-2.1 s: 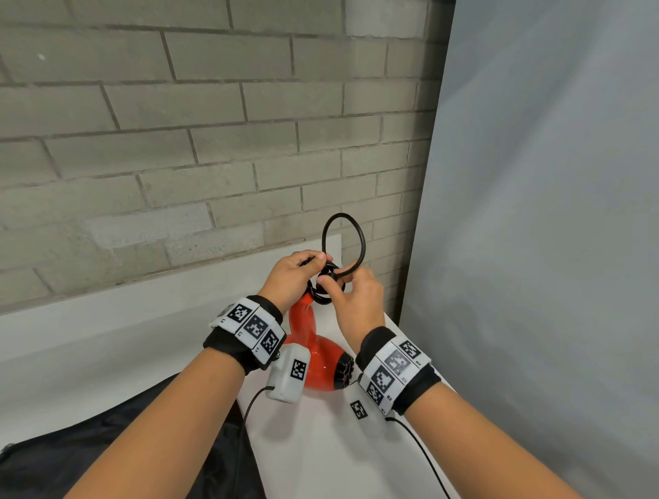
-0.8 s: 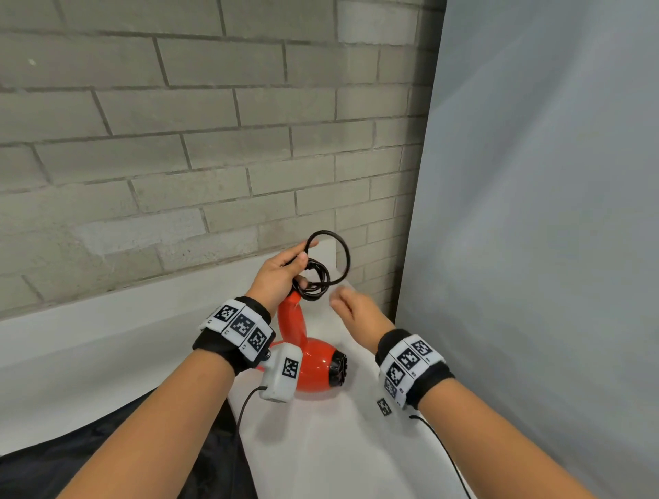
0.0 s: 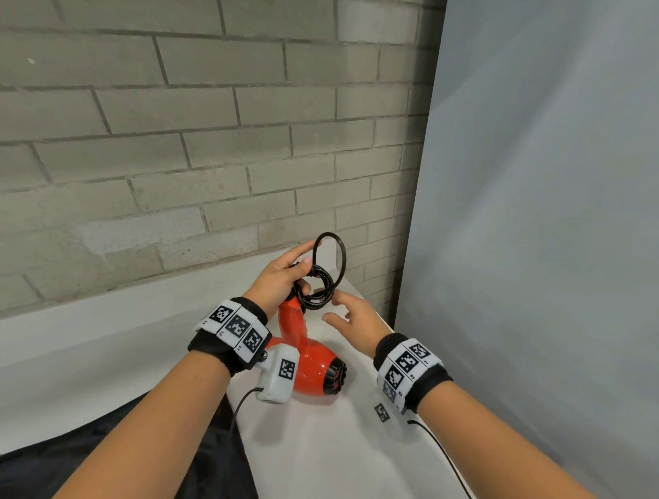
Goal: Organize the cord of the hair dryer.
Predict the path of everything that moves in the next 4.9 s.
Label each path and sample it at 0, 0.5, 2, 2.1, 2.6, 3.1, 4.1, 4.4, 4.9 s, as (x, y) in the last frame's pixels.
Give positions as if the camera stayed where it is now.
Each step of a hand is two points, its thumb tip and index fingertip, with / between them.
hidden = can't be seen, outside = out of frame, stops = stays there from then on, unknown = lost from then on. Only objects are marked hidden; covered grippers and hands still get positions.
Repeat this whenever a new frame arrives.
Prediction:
black hair dryer cord: (320, 280) (318, 293) (320, 268) (323, 268) (334, 266) (328, 269) (336, 286) (337, 285) (324, 276)
left hand: (312, 257)/(321, 237) (314, 262)/(324, 268) (320, 254)/(317, 245) (323, 254)/(323, 243) (326, 243)/(325, 249) (327, 248)/(328, 248) (345, 270)/(349, 258) (345, 271)/(350, 257) (326, 257)/(329, 256)
right hand: (324, 313)/(318, 295) (372, 332)/(366, 341) (362, 300)/(354, 304) (365, 306)/(363, 312) (367, 247)/(363, 247) (332, 275)/(332, 279) (378, 266)/(370, 274) (366, 240)/(359, 250) (364, 300)/(355, 305)

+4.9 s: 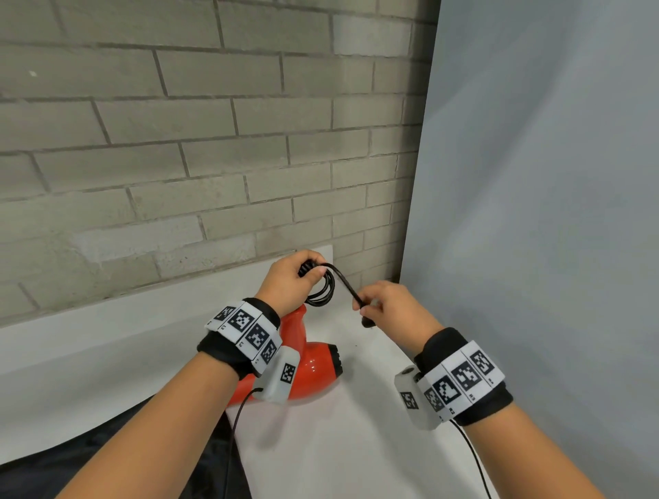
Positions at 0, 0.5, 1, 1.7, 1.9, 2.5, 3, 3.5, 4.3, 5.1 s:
red hair dryer: (307, 366) (313, 367) (315, 368) (317, 363) (322, 365) (320, 362) (321, 360) (317, 359) (322, 361) (319, 366)
black hair dryer cord: (320, 284) (332, 278) (331, 281) (335, 292) (348, 290) (339, 286) (337, 290) (338, 291) (343, 290) (353, 306)
left hand: (322, 265)/(325, 264) (324, 256)/(335, 257) (331, 264)/(345, 262) (346, 290)/(347, 272) (363, 281)/(362, 279) (329, 258)/(338, 263) (332, 258)/(347, 270) (341, 258)/(350, 273) (348, 287)/(357, 270) (350, 299)/(360, 280)
right hand: (361, 307)/(351, 313) (342, 270)/(343, 269) (329, 282)/(330, 285) (366, 288)/(361, 298) (378, 256)/(376, 259) (361, 287)/(340, 269) (340, 288)/(338, 251) (342, 295)/(349, 261) (346, 280)/(349, 271) (316, 381)/(309, 349)

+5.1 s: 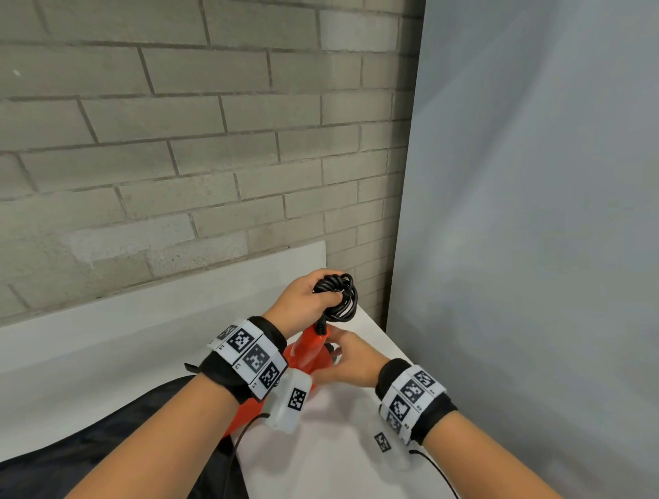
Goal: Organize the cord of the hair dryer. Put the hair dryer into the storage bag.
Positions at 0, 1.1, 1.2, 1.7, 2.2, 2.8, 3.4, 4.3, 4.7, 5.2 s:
red hair dryer: (308, 357) (352, 344) (351, 346) (336, 353) (321, 353) (321, 353) (321, 353) (321, 353) (321, 353) (316, 352)
black hair dryer cord: (338, 296) (285, 402) (285, 409) (281, 442) (252, 455) stops
black storage bag: (113, 453) (113, 453) (113, 453) (113, 453) (113, 453) (15, 453) (80, 434) (79, 415) (149, 407) (154, 399)
left hand: (339, 292)/(348, 273) (279, 397)/(284, 378) (280, 410)/(285, 390) (282, 421)/(273, 407) (159, 421)/(151, 374) (181, 350)/(193, 341) (172, 342)/(156, 336) (183, 387)/(145, 348) (166, 419)/(177, 369) (177, 405)/(134, 365)
right hand: (307, 374)/(300, 342) (327, 403)/(304, 386) (329, 406)/(305, 392) (326, 418)/(302, 406) (226, 402)/(211, 390) (241, 339)/(227, 336) (247, 342)/(237, 333) (267, 342)/(251, 343) (291, 349)/(275, 324) (312, 378)/(324, 369)

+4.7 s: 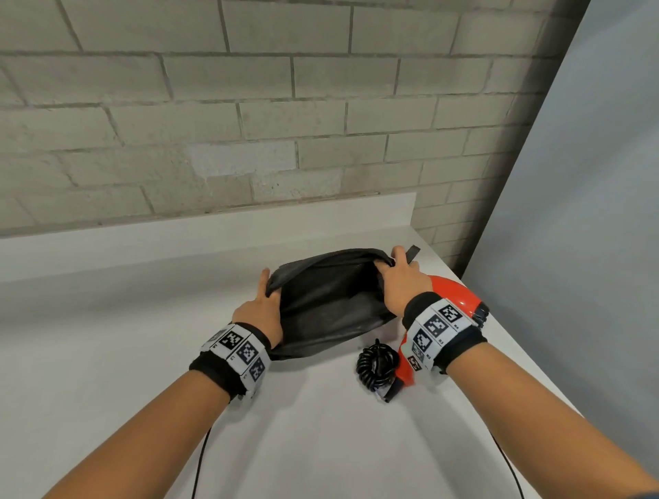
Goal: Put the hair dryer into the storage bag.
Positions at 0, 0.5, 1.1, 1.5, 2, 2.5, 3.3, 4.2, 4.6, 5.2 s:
red hair dryer: (451, 297) (432, 295) (440, 285) (511, 201) (413, 235) (381, 256) (384, 268) (400, 295) hidden hidden
black hair dryer cord: (378, 367) (378, 367) (381, 361) (382, 306) (374, 331) hidden hidden hidden hidden hidden
black storage bag: (329, 302) (307, 299) (322, 298) (358, 329) (360, 330) (349, 309) (419, 296) (382, 295) (395, 291) (386, 292)
left hand: (270, 327)/(279, 287) (278, 318)/(241, 276) (294, 307)/(267, 265) (323, 329)/(304, 277) (323, 319)/(323, 276) (284, 266)/(301, 234) (370, 217)/(383, 205) (351, 285)/(351, 233) (343, 288)/(344, 236) (324, 245)/(332, 234)
right hand: (390, 290)/(374, 263) (411, 321)/(419, 316) (403, 318)/(413, 302) (424, 238)/(455, 218) (388, 302)/(386, 278) (400, 316)/(382, 299) (391, 318)/(367, 298) (405, 312)/(394, 290) (451, 272)/(438, 236) (401, 279)/(401, 241)

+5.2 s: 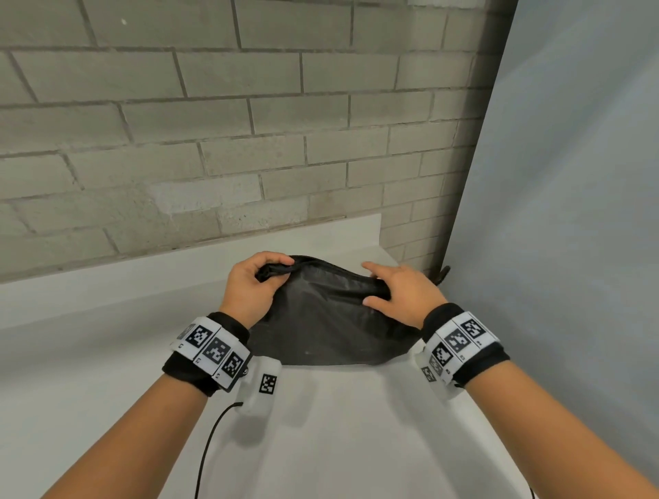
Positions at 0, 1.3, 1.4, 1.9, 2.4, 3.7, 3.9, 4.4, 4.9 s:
black storage bag: (329, 316) (315, 329) (315, 333) (313, 334) (329, 321) (329, 304) (325, 289) (321, 279) (322, 278)
left hand: (287, 273)/(292, 262) (281, 306)/(282, 295) (281, 307)/(282, 297) (281, 305)/(272, 304) (252, 290)/(252, 288) (252, 271)/(259, 262) (256, 270)/(256, 256) (263, 274)/(264, 262) (260, 285)/(259, 272)
right hand: (365, 300)/(363, 263) (266, 299)/(269, 290) (269, 291)/(275, 284) (282, 288)/(281, 287) (435, 278)/(433, 277) (384, 237)/(372, 245) (374, 236)/(356, 232) (361, 249)/(354, 239) (364, 260)/(356, 250)

